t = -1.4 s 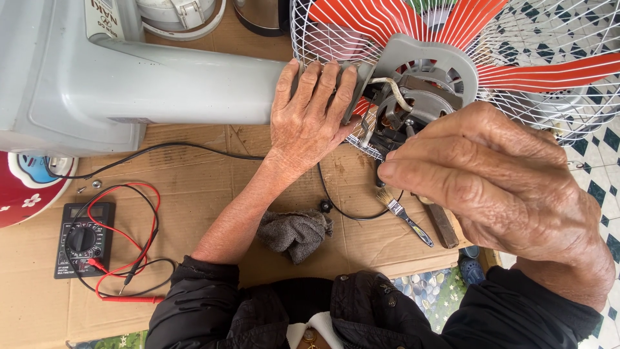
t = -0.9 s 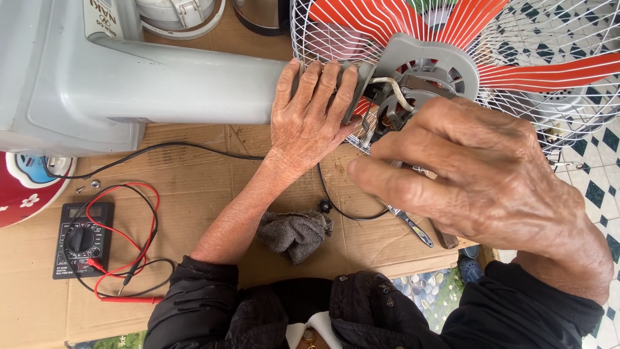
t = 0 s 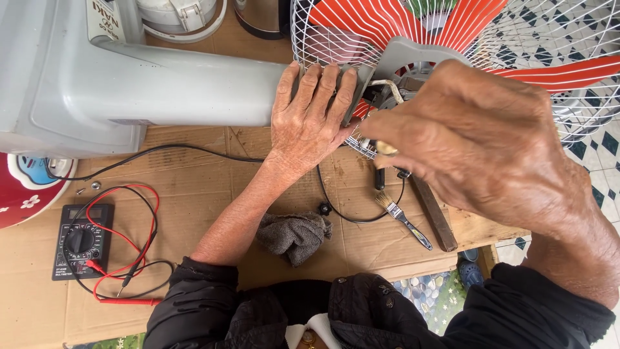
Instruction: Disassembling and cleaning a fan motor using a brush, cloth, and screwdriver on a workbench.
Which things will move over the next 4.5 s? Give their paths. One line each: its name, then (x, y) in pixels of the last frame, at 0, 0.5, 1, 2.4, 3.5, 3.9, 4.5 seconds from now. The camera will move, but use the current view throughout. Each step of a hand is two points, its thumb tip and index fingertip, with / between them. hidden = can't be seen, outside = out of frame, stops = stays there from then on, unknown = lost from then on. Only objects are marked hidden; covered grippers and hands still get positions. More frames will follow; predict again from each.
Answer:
clear-handled tester screwdriver: (386, 147) (406, 172) hidden (540, 161) (455, 183) (454, 187) (449, 188)
left hand: (369, 112)/(349, 72) (366, 112)/(350, 72) (368, 114)/(350, 70) (367, 110)/(347, 73) (328, 153)/(349, 97) (325, 159)/(344, 105) (339, 130)/(351, 81)
right hand: (385, 154)/(366, 127) (428, 160)/(375, 148) (430, 174)/(369, 174) (538, 176)/(560, 152) (441, 209)/(448, 209) (441, 228)/(459, 210) (445, 202)/(450, 211)

